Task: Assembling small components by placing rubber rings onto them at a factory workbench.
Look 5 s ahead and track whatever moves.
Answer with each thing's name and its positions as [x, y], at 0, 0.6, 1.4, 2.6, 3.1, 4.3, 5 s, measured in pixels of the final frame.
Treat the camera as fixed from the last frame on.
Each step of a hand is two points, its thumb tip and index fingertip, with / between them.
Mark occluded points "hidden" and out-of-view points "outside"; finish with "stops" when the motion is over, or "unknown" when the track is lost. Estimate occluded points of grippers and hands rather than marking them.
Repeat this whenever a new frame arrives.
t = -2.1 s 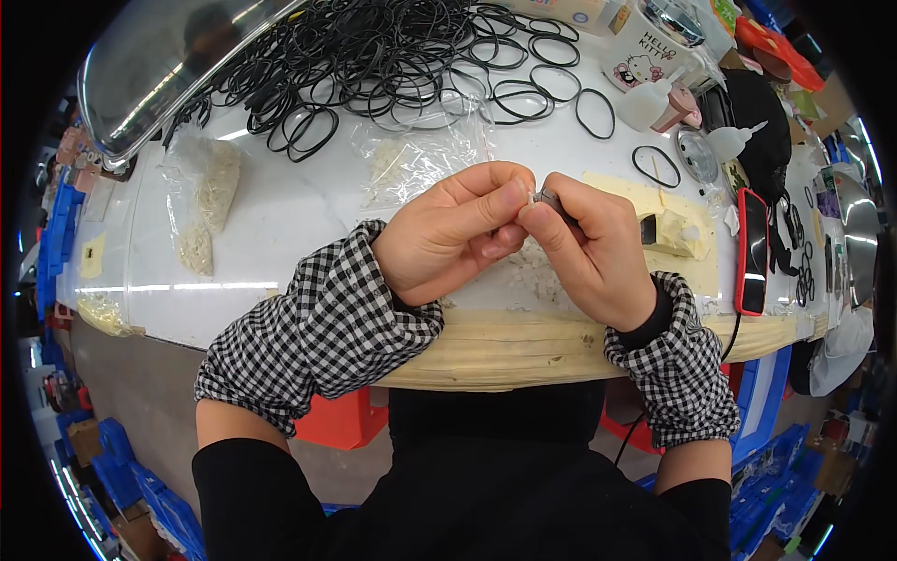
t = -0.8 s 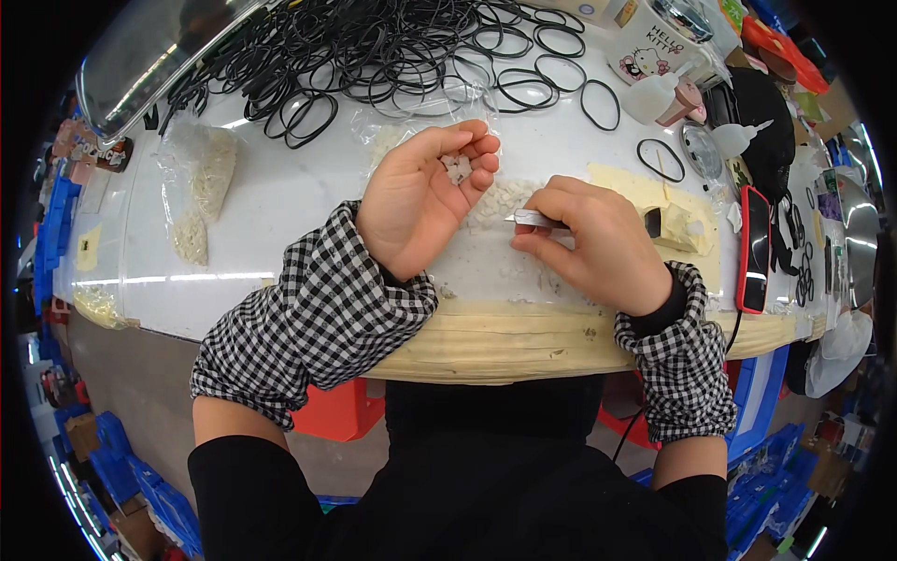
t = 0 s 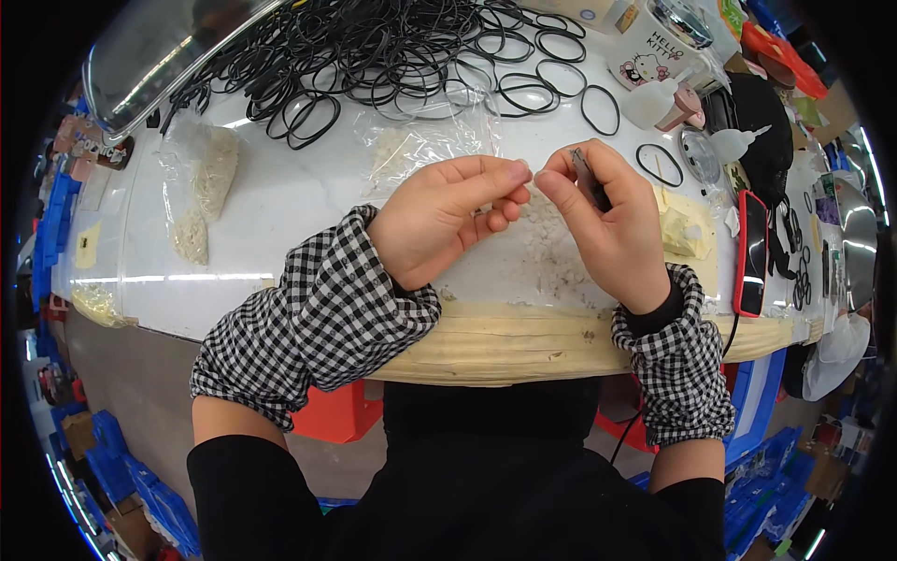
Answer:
small metal craft knife: [587, 178] [601, 188] [601, 194] [566, 195] [565, 200] [564, 203] [581, 189]
handful of small translucent plastic parts: [474, 193] [487, 211] [497, 217] hidden hidden hidden hidden
tiny translucent plastic part: [534, 175] [539, 172] [537, 176] [540, 189] [538, 191] [542, 196] hidden
left hand: [509, 166]/[526, 181] [517, 169]/[534, 184] [519, 172]/[541, 192] [523, 171]/[543, 205] [525, 177]/[542, 206] [526, 179]/[537, 212] [500, 148]/[522, 166]
right hand: [544, 185]/[557, 179] [551, 184]/[550, 165] [550, 186]/[561, 176] [525, 208]/[565, 214] [524, 209]/[564, 221] [525, 215]/[561, 228] [542, 203]/[572, 214]

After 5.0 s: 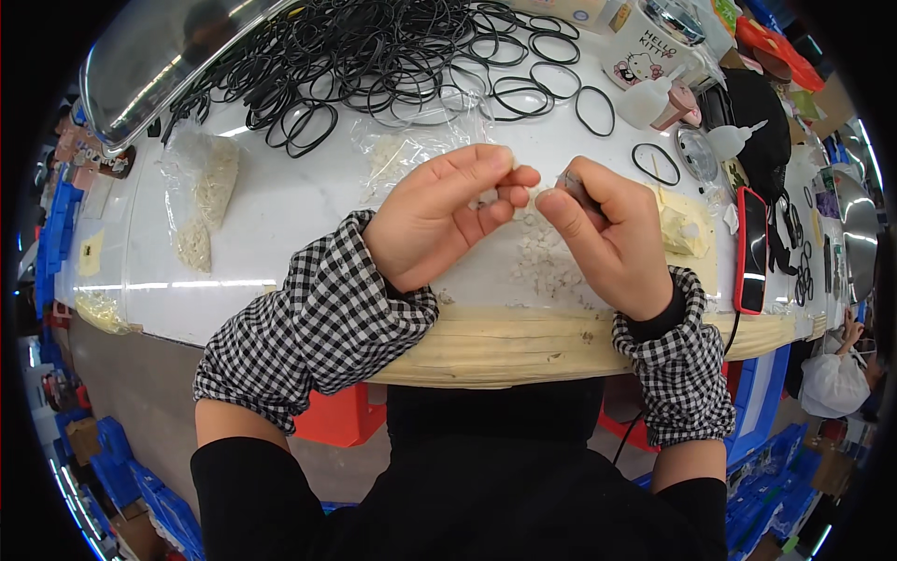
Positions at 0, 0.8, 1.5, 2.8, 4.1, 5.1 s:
small metal craft knife: [576, 191] [577, 175] [591, 193] [558, 194] [577, 187] [572, 182]
tiny translucent plastic part: hidden [526, 171] [530, 173] [532, 191] hidden hidden
left hand: [494, 153]/[516, 170] [500, 161]/[520, 173] [507, 165]/[529, 174] [514, 178]/[543, 192] [484, 143]/[506, 153] [514, 178]/[533, 188]
right hand: [537, 206]/[569, 216] [545, 183]/[555, 170] [557, 190]/[547, 167] [523, 205]/[566, 219] [542, 203]/[576, 216] [538, 188]/[553, 185]

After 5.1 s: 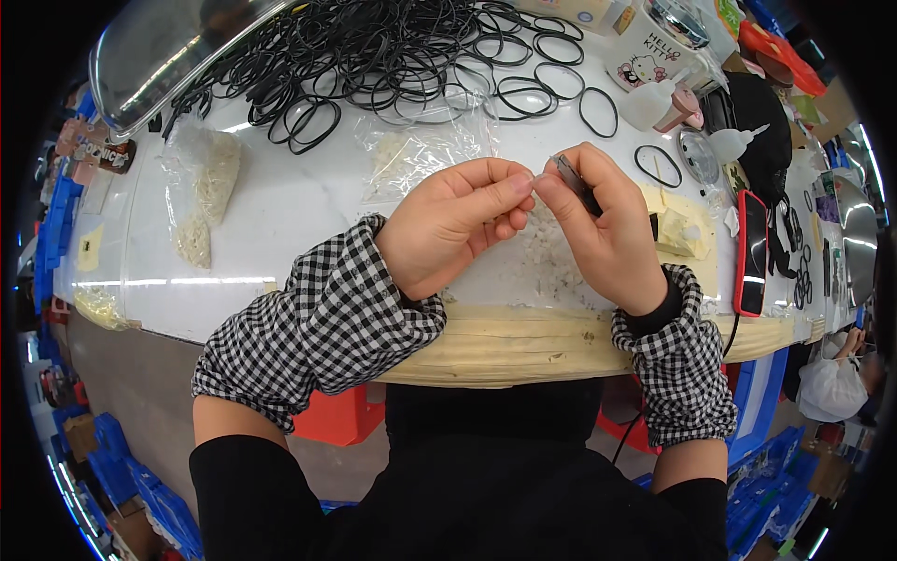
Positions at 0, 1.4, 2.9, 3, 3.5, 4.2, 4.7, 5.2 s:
small metal craft knife: [575, 182] [596, 191] [587, 183] [586, 182] [561, 182] [563, 185] stops
left hand: [518, 178]/[536, 187] [517, 169]/[533, 184] [517, 177]/[530, 190] [513, 174]/[526, 185] [513, 159]/[532, 187] [515, 166]/[507, 203] [521, 175]/[522, 202] [520, 176]/[522, 202]
right hand: [541, 187]/[557, 185] [560, 188]/[558, 173] [545, 184]/[550, 180] [543, 188]/[549, 183] [529, 201]/[563, 197] [530, 198]/[574, 200] stops

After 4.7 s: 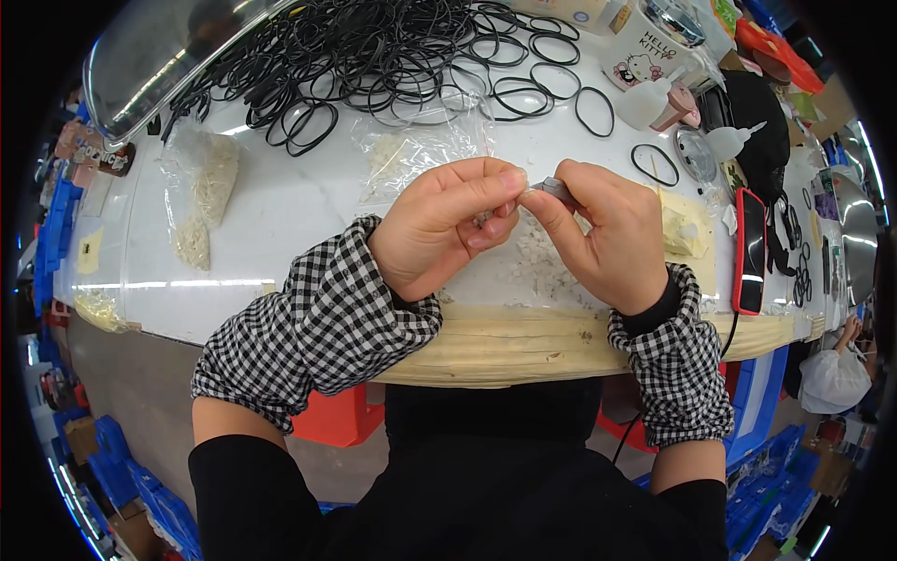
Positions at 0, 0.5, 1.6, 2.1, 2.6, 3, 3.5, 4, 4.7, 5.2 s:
small metal craft knife: [556, 189] [558, 191] [594, 219] [587, 194] [611, 165] [563, 203] [569, 202] [597, 189] [597, 204] [608, 209]
handful of small translucent plastic parts: [484, 217] [482, 219] hidden [491, 222] [471, 202] [455, 187] [462, 195] hidden hidden hidden
tiny translucent plastic part: hidden hidden hidden hidden hidden hidden [518, 201] [531, 183] [528, 190] [533, 185]
left hand: [514, 175]/[516, 203] [514, 176]/[517, 202] [519, 183]/[532, 210] [513, 171]/[530, 196] [496, 160]/[504, 171] [463, 152]/[482, 153] [483, 156]/[497, 161] [517, 185]/[527, 198] [513, 183]/[525, 203] [516, 183]/[530, 195]
right hand: [526, 200]/[569, 208] [526, 202]/[570, 206] [548, 211]/[560, 197] [529, 209]/[557, 197] [575, 164]/[592, 168] [559, 208]/[569, 199] [537, 208]/[543, 198] [544, 193]/[540, 182] [547, 201]/[550, 189] [551, 198]/[546, 182]

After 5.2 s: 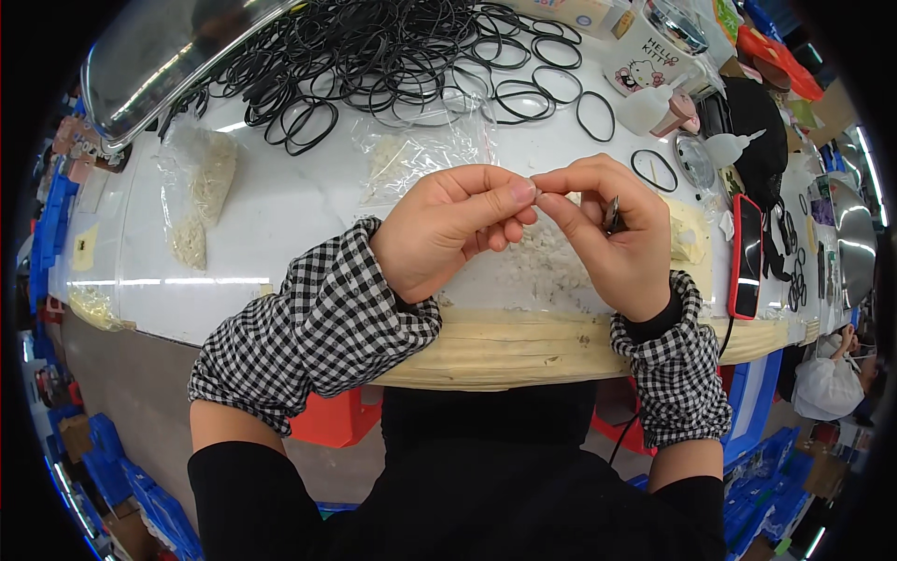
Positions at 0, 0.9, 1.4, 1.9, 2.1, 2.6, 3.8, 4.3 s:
small metal craft knife: [611, 215] [565, 200] [592, 220] [603, 214] [606, 218] [582, 198] [556, 209] [556, 210]
right hand: [554, 202]/[550, 186] [531, 220]/[571, 212] [553, 215]/[555, 197] [549, 213]/[561, 198] [551, 212]/[560, 199] [536, 219]/[557, 205] [522, 217]/[560, 237] [523, 219]/[558, 238]

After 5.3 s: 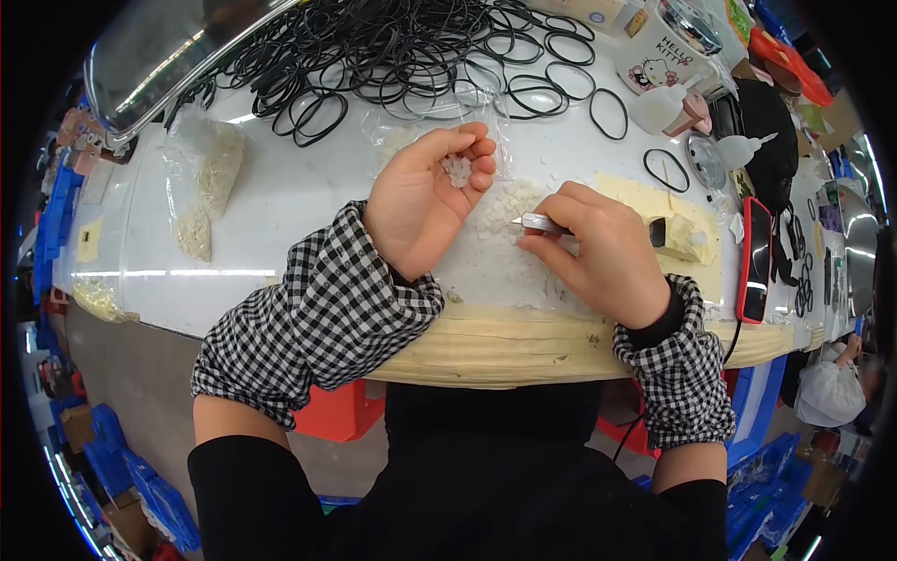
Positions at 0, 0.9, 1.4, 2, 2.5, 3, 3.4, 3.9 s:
small metal craft knife: [541, 223] [602, 191] [602, 196] [571, 197] [568, 201] [570, 205] [570, 203] [571, 198]
handful of small translucent plastic parts: [455, 170] hidden hidden [507, 225] [510, 230] [509, 233] [508, 233] [464, 167]
left hand: [462, 131]/[479, 130] [532, 178]/[541, 199] [530, 174]/[542, 194] [528, 171]/[548, 197] [530, 173]/[551, 211] [532, 176]/[551, 212] [531, 174]/[551, 215] [472, 126]/[487, 135]
right hand: [535, 240]/[549, 227] [557, 191]/[564, 189] [553, 199]/[564, 191] [532, 215]/[571, 221] [536, 210]/[567, 223] [536, 214]/[568, 230] [536, 212]/[572, 229] [540, 219]/[565, 213]

